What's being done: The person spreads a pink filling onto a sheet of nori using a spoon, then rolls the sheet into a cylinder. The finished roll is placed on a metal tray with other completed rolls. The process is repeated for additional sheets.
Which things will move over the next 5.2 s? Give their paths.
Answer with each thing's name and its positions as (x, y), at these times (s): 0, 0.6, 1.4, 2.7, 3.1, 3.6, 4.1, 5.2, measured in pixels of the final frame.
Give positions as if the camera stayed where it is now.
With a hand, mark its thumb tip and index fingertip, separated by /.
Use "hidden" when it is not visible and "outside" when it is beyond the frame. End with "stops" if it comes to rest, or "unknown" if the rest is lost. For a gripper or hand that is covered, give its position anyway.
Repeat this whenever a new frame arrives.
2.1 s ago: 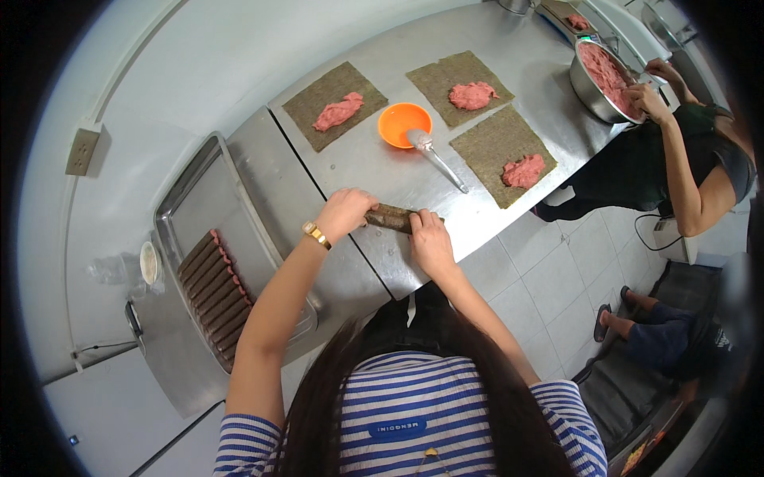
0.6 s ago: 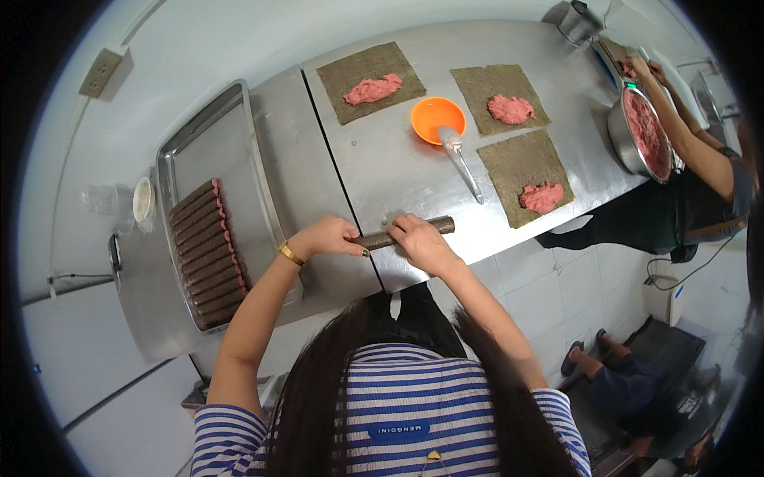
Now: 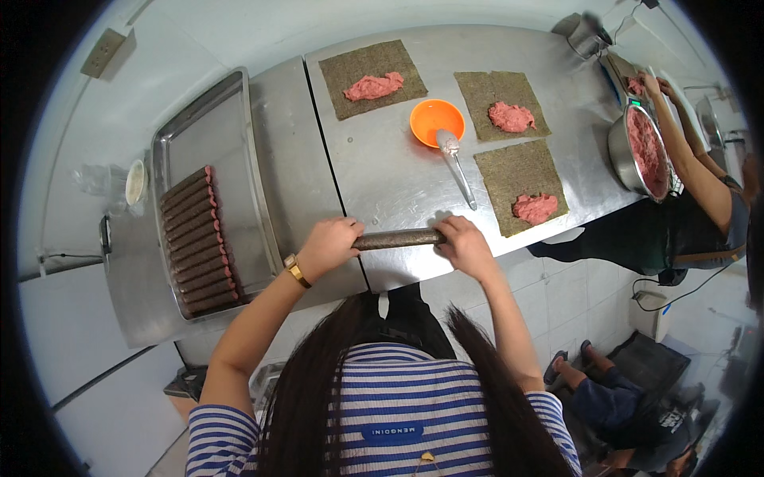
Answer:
filled nori roll: (399, 238) (401, 239) (398, 246) (391, 246) (381, 244) (366, 246) (352, 251) (177, 182)
metal spoon: (457, 168) (441, 157) (478, 250) (477, 198) (457, 156) stops
left hand: (359, 254)/(357, 236) (396, 252)/(399, 229) (422, 254)/(420, 237) (430, 258)/(430, 239) (343, 235)/(337, 219) (356, 257)/(351, 230) (377, 257)/(382, 237) (187, 187)/(194, 171)
right hand: (441, 247)/(438, 227) (441, 184)/(446, 170) (489, 251)/(487, 248) (492, 199)/(489, 192) (471, 170)/(477, 157) (410, 256)/(404, 237) (419, 251)/(404, 231) (213, 172)/(211, 162)

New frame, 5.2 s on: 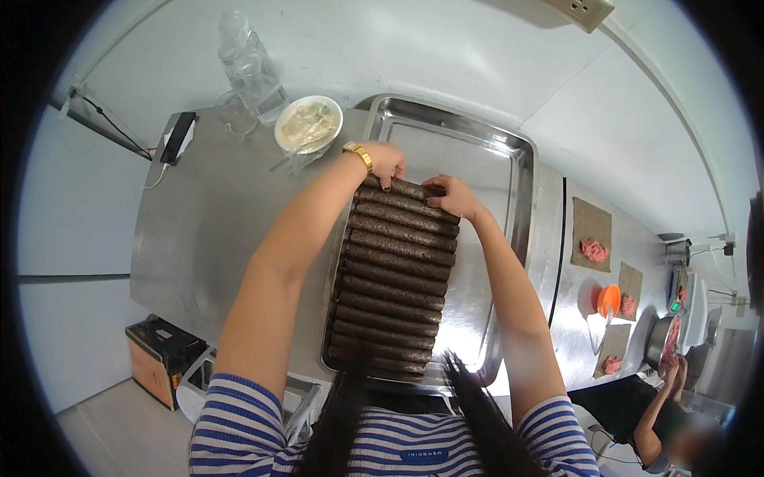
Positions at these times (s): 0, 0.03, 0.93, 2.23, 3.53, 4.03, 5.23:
left hand: (381, 188)/(395, 176) (381, 189)/(396, 176) (366, 172)/(388, 171) (366, 172)/(381, 168) (382, 355)/(387, 330) (378, 350)/(384, 326) (382, 331)/(386, 299)
right hand: (429, 202)/(424, 184) (429, 202)/(424, 184) (433, 190)/(424, 183) (450, 198)/(447, 187) (530, 345)/(534, 333) (515, 352)/(518, 340) (415, 329)/(418, 307)

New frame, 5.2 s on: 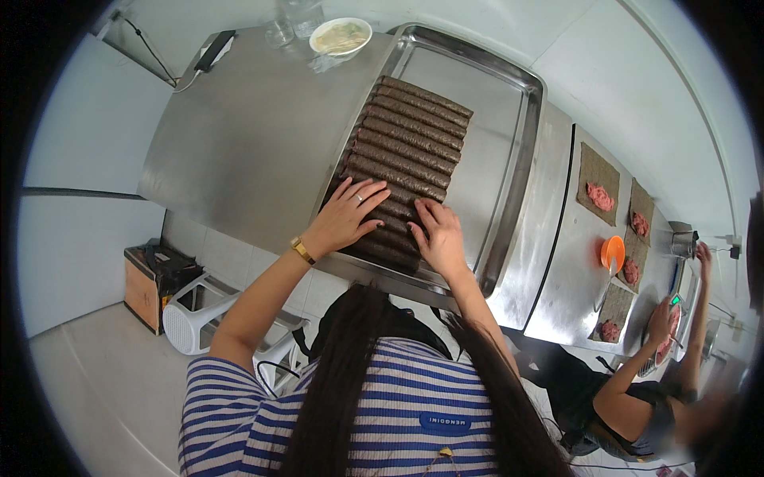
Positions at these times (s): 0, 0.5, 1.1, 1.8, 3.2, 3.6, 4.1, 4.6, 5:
left hand: (379, 225)/(388, 191) (387, 211)/(392, 171) (392, 197)/(396, 159) unknown
right hand: (413, 228)/(419, 204) (420, 210)/(430, 186) (422, 197)/(431, 174) (429, 176)/(441, 155) (435, 149)/(447, 130) (441, 131)/(453, 116) (451, 108)/(449, 102) (451, 111)/(447, 111) (528, 162)/(527, 156)

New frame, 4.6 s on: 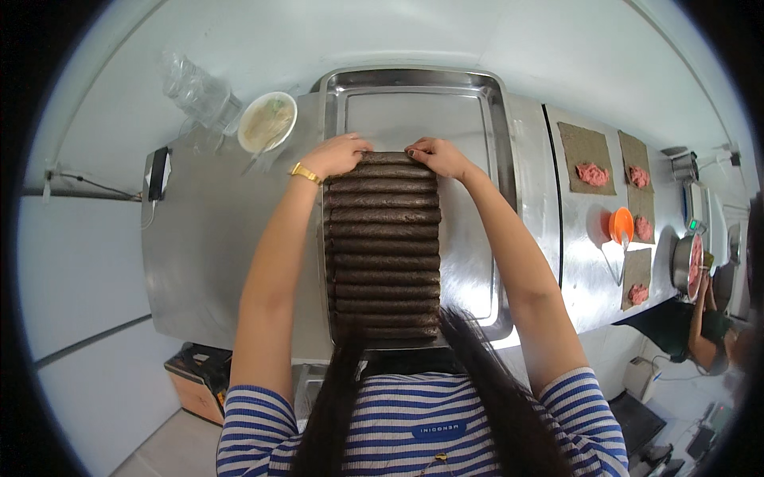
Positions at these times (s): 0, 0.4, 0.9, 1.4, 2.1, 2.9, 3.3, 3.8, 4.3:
metal spoon: (623, 256) (623, 256) (623, 256) (623, 253) (621, 250) (621, 247) (607, 291) (601, 270) (609, 262)
nori sheet with pink filling: (587, 161) (587, 161) (587, 161) (587, 164) (582, 177) (586, 282) (591, 287) stops
left hand: (355, 154)/(369, 149) (334, 151)/(338, 146) (578, 208)/(577, 209) (573, 175)/(573, 177) (546, 165)/(541, 168) (551, 255)/(548, 251) (551, 278)/(550, 260) stops
right hand: (412, 153)/(408, 150) (510, 180)/(506, 171) (607, 279)/(626, 269) (606, 272)/(622, 258) (605, 266)/(617, 253) (613, 258)/(615, 246) (607, 291)/(604, 284) (603, 271)/(597, 263) (608, 261)/(602, 254)

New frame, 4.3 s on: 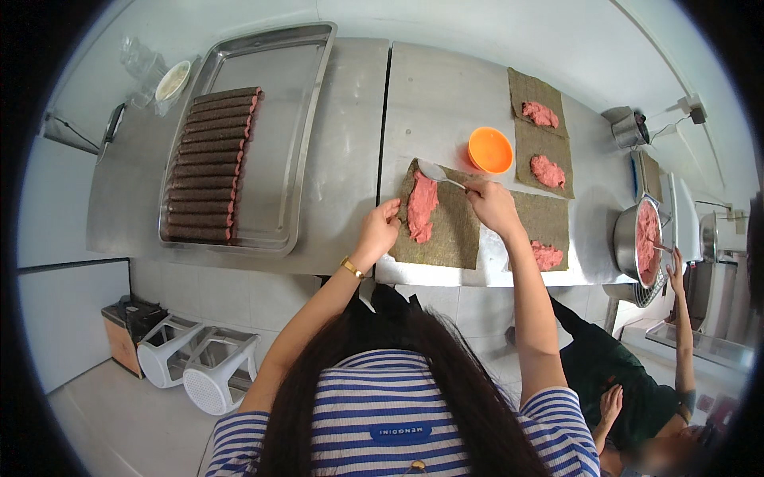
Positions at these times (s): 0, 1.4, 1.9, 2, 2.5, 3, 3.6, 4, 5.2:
metal spoon: (454, 182) (438, 255) (454, 262) (450, 267) (441, 257) (451, 252) (438, 212) (451, 179) (433, 197)
left hand: (395, 220)/(396, 200) (390, 226)/(392, 207) (390, 239)/(390, 225) (391, 246)/(391, 230) (388, 247)/(391, 234) (388, 248)/(390, 233) (388, 249)/(391, 233) (387, 248)/(391, 230) (395, 204)/(398, 182)
right hand: (472, 195)/(465, 188) (460, 268)/(446, 251) (479, 278)/(466, 258) (475, 279)/(461, 260) (461, 275)/(451, 255) (476, 268)/(460, 250) (459, 226)/(449, 210) (469, 196)/(460, 183) (456, 213)/(452, 203)

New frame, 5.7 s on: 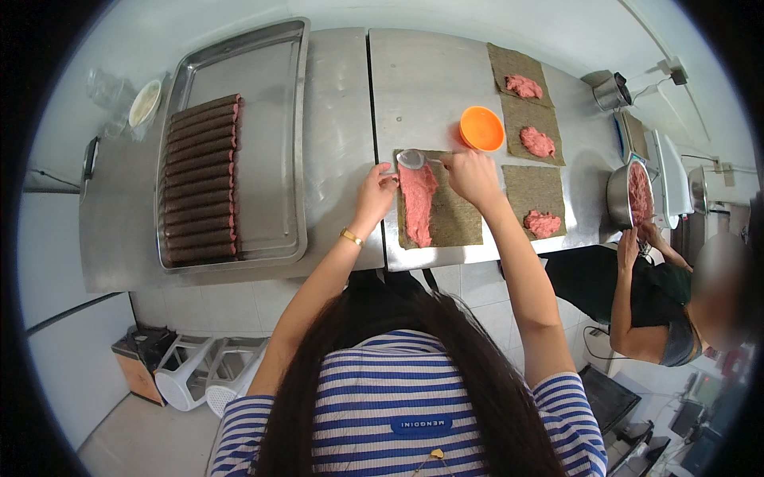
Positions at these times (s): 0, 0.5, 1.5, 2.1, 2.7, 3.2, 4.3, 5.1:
metal spoon: (433, 161) (444, 161) (450, 161) (437, 147) (460, 153) (440, 199) (445, 154) (447, 156)
left hand: (392, 182)/(388, 166) (393, 173)/(386, 161) (392, 185)/(388, 169) (392, 180)/(388, 165) (390, 171)/(387, 160) (390, 194)/(393, 187) (391, 184)/(391, 176) (391, 186)/(390, 176)
right hand: (454, 167)/(448, 163) (467, 163)/(456, 160) (473, 169)/(460, 163) (458, 151)/(450, 149) (481, 156)/(468, 153) (465, 206)/(449, 200) (467, 160)/(455, 153) (470, 167)/(459, 158)

